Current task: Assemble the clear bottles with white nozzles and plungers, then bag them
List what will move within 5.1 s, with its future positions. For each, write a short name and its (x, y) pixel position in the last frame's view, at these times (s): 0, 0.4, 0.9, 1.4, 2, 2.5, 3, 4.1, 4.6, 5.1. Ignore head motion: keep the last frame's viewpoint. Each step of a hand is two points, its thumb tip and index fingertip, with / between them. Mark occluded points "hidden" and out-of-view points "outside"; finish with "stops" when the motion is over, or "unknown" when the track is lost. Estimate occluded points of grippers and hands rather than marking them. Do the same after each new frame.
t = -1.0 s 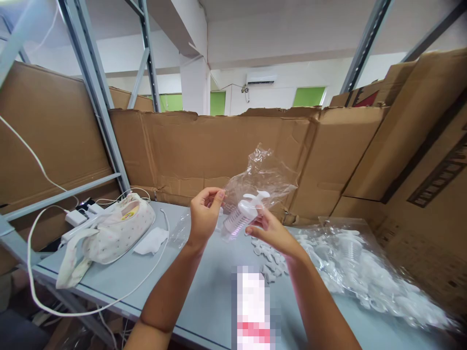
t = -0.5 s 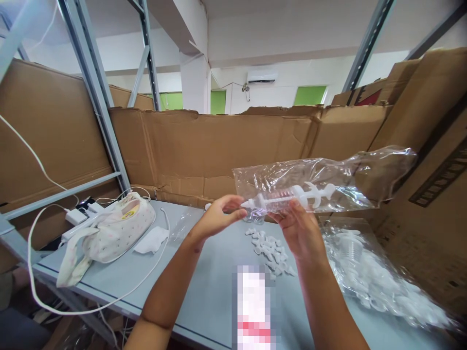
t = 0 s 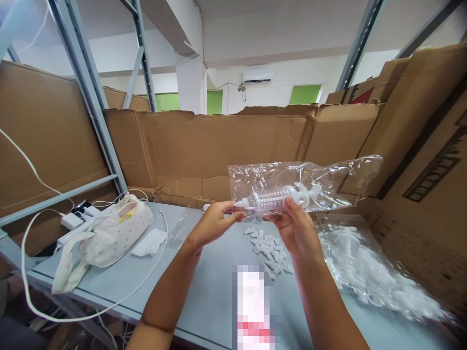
clear bottle with white plunger: (279, 199) (300, 199) (306, 198) (306, 197) (303, 199) (268, 234) hidden (258, 248) (258, 248) (261, 241)
clear plastic bag: (301, 186) (332, 181) (328, 181) (319, 179) (309, 180) (259, 217) (252, 231) (245, 240) (246, 241) (248, 231)
handful of white nozzles: (253, 234) (253, 234) (255, 237) (252, 240) (247, 238) (221, 195) (213, 202) (204, 205) (209, 202) (211, 199)
left hand: (247, 212)/(246, 218) (255, 231)/(256, 222) (250, 247)/(261, 239) (252, 250)/(259, 242) (249, 244)/(250, 237) (228, 193)/(223, 193) (225, 213)/(223, 203) (220, 187)/(218, 198) (222, 190)/(224, 200) (215, 188)/(225, 191)
right hand: (287, 195)/(278, 196) (309, 193)/(302, 191) (331, 193)/(304, 191) (324, 193)/(299, 191) (315, 192)/(293, 193) (276, 239)/(264, 236) unknown

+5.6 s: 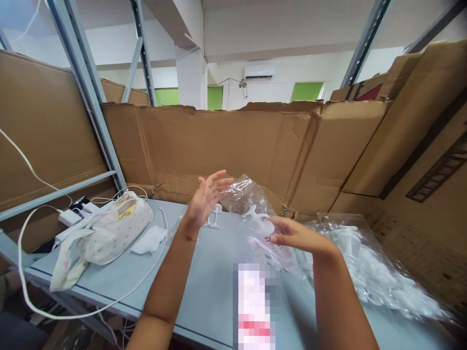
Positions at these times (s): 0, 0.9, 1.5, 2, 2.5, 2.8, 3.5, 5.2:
clear bottle with white plunger: (266, 233) (273, 219) (262, 231) (262, 231) (303, 219) (304, 223) (303, 222) (256, 237)
clear plastic bag: (258, 219) (267, 205) (255, 221) (254, 221) (304, 189) (306, 190) (304, 189) (245, 228)
small white nozzle: hidden hidden hidden hidden hidden (270, 271) (275, 268) (213, 201)
left hand: (201, 176)/(226, 174) (244, 198)/(242, 199) (218, 190)/(218, 194) (211, 186)/(209, 194) (262, 240)/(263, 239) (275, 287)/(274, 277) (268, 276)/(277, 279) (211, 197)/(216, 185)
right hand: (269, 239)/(261, 234) (275, 220)/(270, 221) (266, 236)/(262, 235) (267, 239)/(261, 237) (309, 217)/(292, 206) (308, 224)/(292, 207) (303, 223)/(292, 204) (257, 242)/(256, 238)

